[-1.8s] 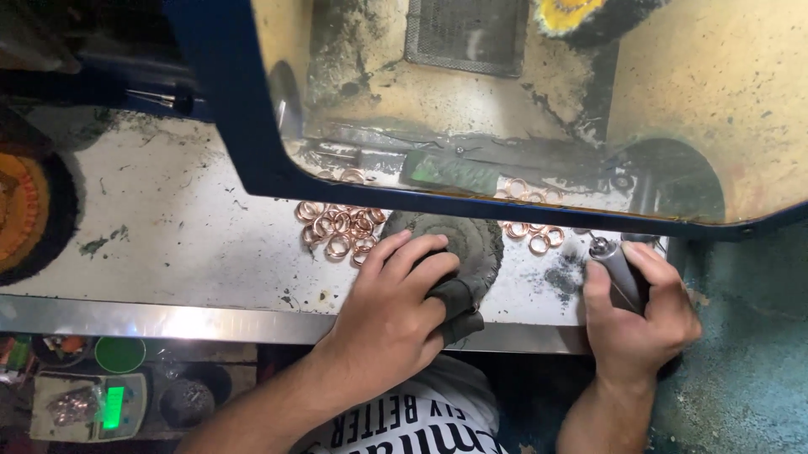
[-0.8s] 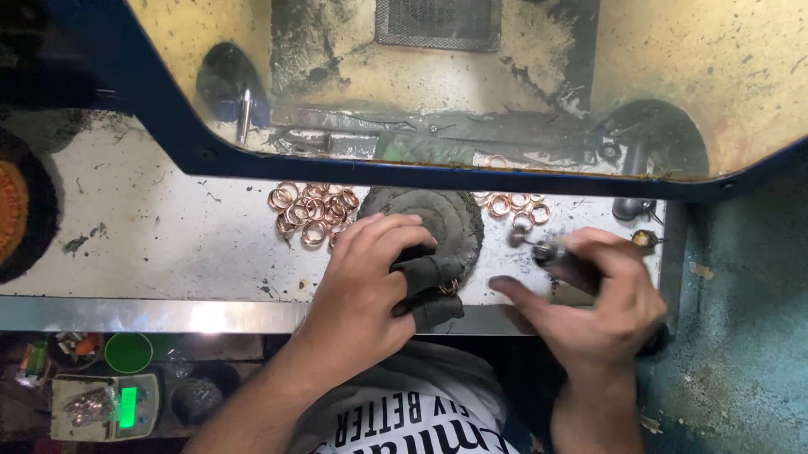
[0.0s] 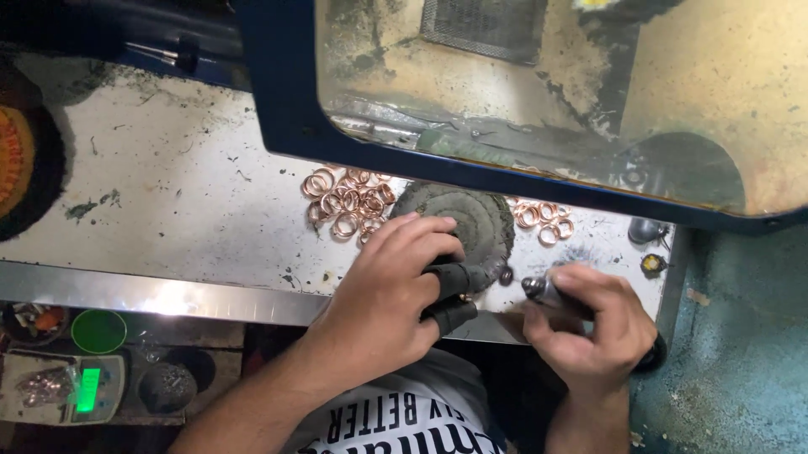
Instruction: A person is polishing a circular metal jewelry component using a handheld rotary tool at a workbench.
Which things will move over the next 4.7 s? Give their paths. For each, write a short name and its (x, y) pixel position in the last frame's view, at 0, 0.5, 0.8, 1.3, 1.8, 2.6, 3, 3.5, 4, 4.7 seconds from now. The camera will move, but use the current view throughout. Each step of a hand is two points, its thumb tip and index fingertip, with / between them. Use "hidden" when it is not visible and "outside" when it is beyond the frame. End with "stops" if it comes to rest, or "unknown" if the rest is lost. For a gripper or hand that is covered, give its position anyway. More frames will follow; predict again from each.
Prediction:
grey handheld rotary tool: (558, 296) (518, 301) (517, 300) (518, 299) (522, 304) (592, 271) (591, 270) (590, 275) (593, 272) (597, 272)
rose gold ring: (468, 298) (471, 298) (469, 298) (470, 298) (473, 301) (476, 290) (482, 290) (485, 295) (488, 300) hidden
left hand: (445, 307)/(449, 296) (429, 305)/(440, 301) (426, 304)/(436, 302) (426, 307)/(436, 302) (428, 307)/(436, 303) (452, 303)/(434, 300) (446, 305)/(432, 300) (459, 314)/(473, 271) (491, 318)/(475, 274) (343, 250)/(312, 198)
right hand: (529, 296)/(563, 277) (490, 304)/(521, 283) (487, 300)/(518, 281) (488, 301)/(516, 282) (492, 307)/(518, 286) (568, 266)/(602, 259) (569, 265)/(600, 259) (568, 265)/(600, 260) (571, 260)/(600, 255) (573, 251)/(605, 247)

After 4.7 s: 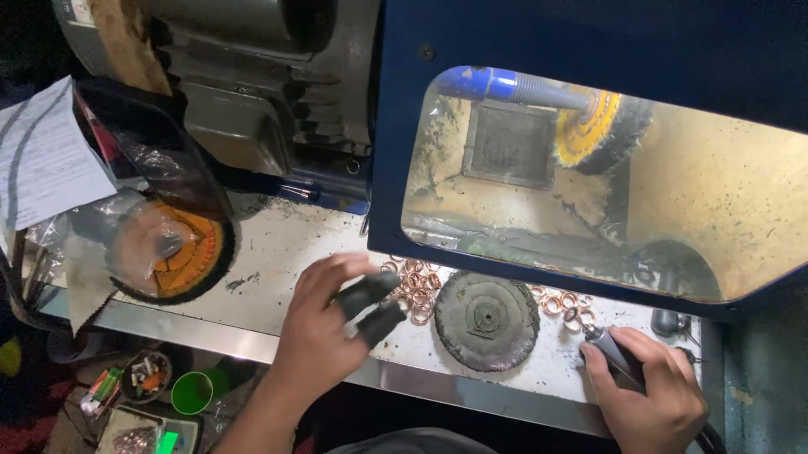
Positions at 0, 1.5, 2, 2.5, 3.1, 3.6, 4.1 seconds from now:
grey handheld rotary tool: (614, 354) (632, 286) (559, 333) (565, 340) (565, 346) (578, 349) (568, 349)
left hand: (399, 315)/(382, 277) (461, 394)/(458, 359) (468, 385)/(458, 352) (500, 371)/(482, 354) (487, 374)/(477, 359) (505, 374)/(479, 360) (488, 377)/(481, 359)
right hand: (591, 335)/(617, 331) (595, 293)/(619, 262) (503, 355)/(544, 294) (515, 358)/(554, 299) (515, 363)/(554, 305) (528, 359)/(565, 307) (511, 368)/(558, 307)

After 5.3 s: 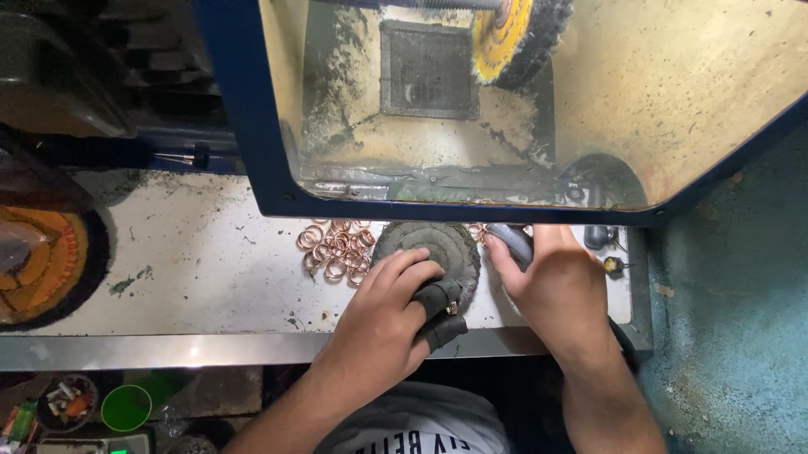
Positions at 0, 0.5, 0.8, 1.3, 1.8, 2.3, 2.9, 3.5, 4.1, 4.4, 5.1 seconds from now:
grey handheld rotary tool: (511, 241) (506, 241) (505, 241) (548, 253) (515, 307) (498, 306) stops
left hand: (454, 323)/(433, 301) (428, 328)/(419, 317) (429, 328)/(424, 311) (453, 329)/(429, 311) (426, 327)/(425, 315) (418, 328)/(419, 320) (418, 327)/(418, 321) (417, 325)/(423, 319) stops
right hand: (492, 244)/(534, 257) (488, 243)/(522, 244) (490, 244)/(515, 235) (517, 262)/(552, 236) (481, 319)/(514, 292) (473, 315)/(491, 289) stops

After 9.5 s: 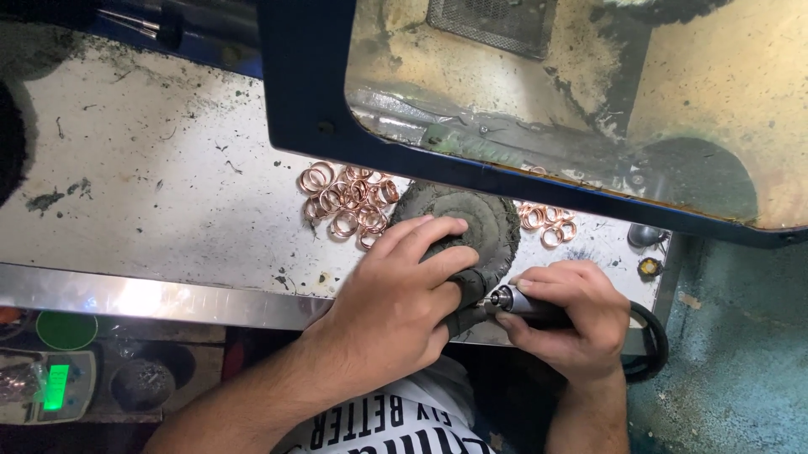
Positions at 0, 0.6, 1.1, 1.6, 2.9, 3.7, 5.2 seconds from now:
grey handheld rotary tool: (530, 305) (534, 304) (534, 302) (532, 302) (531, 302) (628, 265) (615, 266)
rose gold ring: (481, 304) (484, 303) (484, 301) (482, 302) (483, 302) (492, 296) (479, 279)
left hand: (437, 314)/(442, 308) (435, 315)/(441, 307) (437, 315)/(443, 308) (437, 312)/(441, 307) (438, 314)/(444, 307) (455, 309)/(441, 305) (455, 301)/(434, 290)
right hand: (497, 312)/(524, 286) (502, 309)/(528, 286) (501, 307)/(528, 282) (498, 308)/(526, 285) (496, 307)/(528, 285) (601, 252)/(639, 246) (599, 256)/(630, 248)

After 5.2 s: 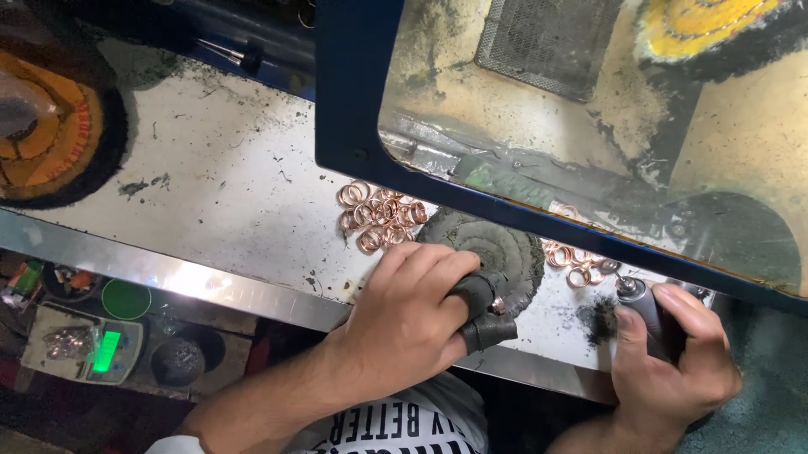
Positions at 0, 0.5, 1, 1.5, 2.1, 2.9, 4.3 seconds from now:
grey handheld rotary tool: (644, 314) (642, 313) (645, 314) (645, 314) (654, 311) (654, 291) (596, 331)
left hand: (471, 324)/(451, 309) (459, 312)/(448, 316) (451, 322)/(446, 315) (406, 227)/(372, 203) (390, 291)/(377, 243) (367, 301)/(398, 264) (470, 334)/(462, 320)
right hand: (628, 301)/(662, 298) (627, 299)/(662, 294) (626, 299)/(663, 293) (622, 295)/(660, 293) (631, 295)/(672, 289) (606, 282)/(656, 310) (533, 323)/(586, 282)

